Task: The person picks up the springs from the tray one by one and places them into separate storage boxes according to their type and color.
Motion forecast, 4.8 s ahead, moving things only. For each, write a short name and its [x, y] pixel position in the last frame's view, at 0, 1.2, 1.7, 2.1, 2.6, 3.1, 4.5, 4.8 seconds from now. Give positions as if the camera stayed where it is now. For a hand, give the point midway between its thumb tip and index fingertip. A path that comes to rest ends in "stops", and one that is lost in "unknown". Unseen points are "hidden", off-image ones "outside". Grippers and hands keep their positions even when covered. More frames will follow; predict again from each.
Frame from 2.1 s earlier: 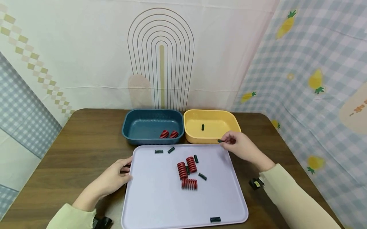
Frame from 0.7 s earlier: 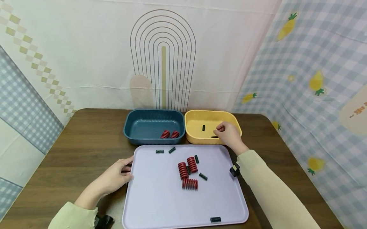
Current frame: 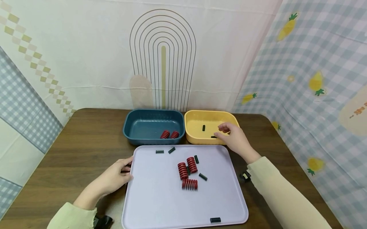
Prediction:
small dark green spring: [215, 220] [215, 220] [213, 218] [214, 212] [213, 204] [212, 180] [213, 128] [212, 128]
right hand: [217, 132] [214, 209] [215, 213] [216, 213] [215, 206] [214, 181] [212, 129] [212, 129]

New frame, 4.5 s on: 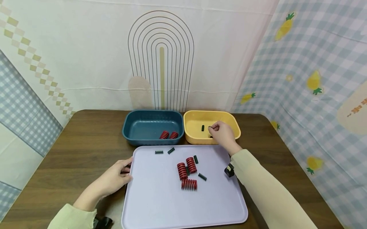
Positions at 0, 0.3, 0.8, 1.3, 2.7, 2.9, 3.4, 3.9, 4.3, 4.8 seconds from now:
small dark green spring: [212, 128] [211, 128] [211, 128] [207, 137] stops
large red spring: [192, 165] [192, 165] [192, 165] [192, 165] [192, 165] [192, 165] [191, 165] [191, 164] [190, 164] [186, 148]
right hand: [212, 129] [211, 129] [211, 129] [212, 128] [194, 162] unknown

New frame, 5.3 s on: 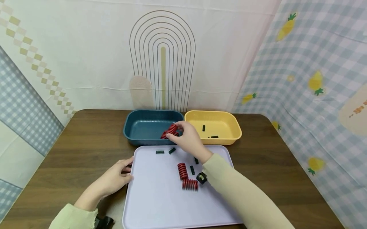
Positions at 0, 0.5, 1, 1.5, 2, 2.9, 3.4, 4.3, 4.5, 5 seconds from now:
large red spring: [172, 130] [160, 128] [160, 131] [138, 126] stops
right hand: [172, 131] [160, 129] [160, 131] [161, 130] [165, 128] [187, 161] [188, 178] [190, 186] [190, 185] [190, 180]

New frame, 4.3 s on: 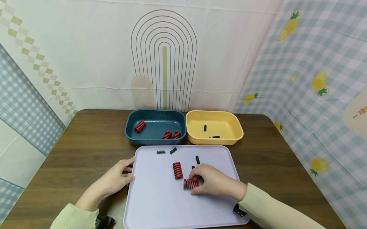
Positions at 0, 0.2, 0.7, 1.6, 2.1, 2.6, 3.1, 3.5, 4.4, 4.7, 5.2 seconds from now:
large red spring: [192, 184] [191, 184] [191, 178] [174, 141] [162, 130] [154, 131] [154, 132] [155, 138] stops
right hand: [192, 187] [192, 186] [192, 180] [174, 144] [161, 131] [154, 132] [155, 134] [155, 133] [182, 145] [194, 155] [202, 172]

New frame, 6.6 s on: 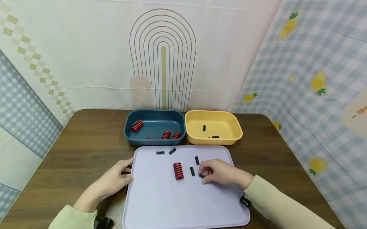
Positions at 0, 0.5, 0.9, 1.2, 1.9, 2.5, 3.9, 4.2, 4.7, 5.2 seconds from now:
small dark green spring: [202, 176] [202, 169] [207, 148] [212, 134] [213, 128] [213, 129] [200, 131] stops
right hand: [203, 179] [202, 172] [207, 151] [211, 137] [211, 130] [211, 130] [200, 149] [199, 155] [197, 160] [197, 162]

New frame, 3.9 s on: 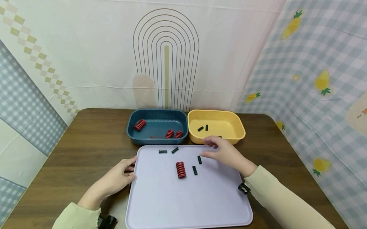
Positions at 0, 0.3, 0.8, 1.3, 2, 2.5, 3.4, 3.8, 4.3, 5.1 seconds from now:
small dark green spring: [200, 160] [200, 160] [200, 160] [200, 160] [200, 159] [200, 155] [210, 128] [211, 127] [212, 128] [203, 134]
right hand: [203, 148] [201, 154] [199, 159] [200, 161] [200, 160] [200, 157] [209, 130] stops

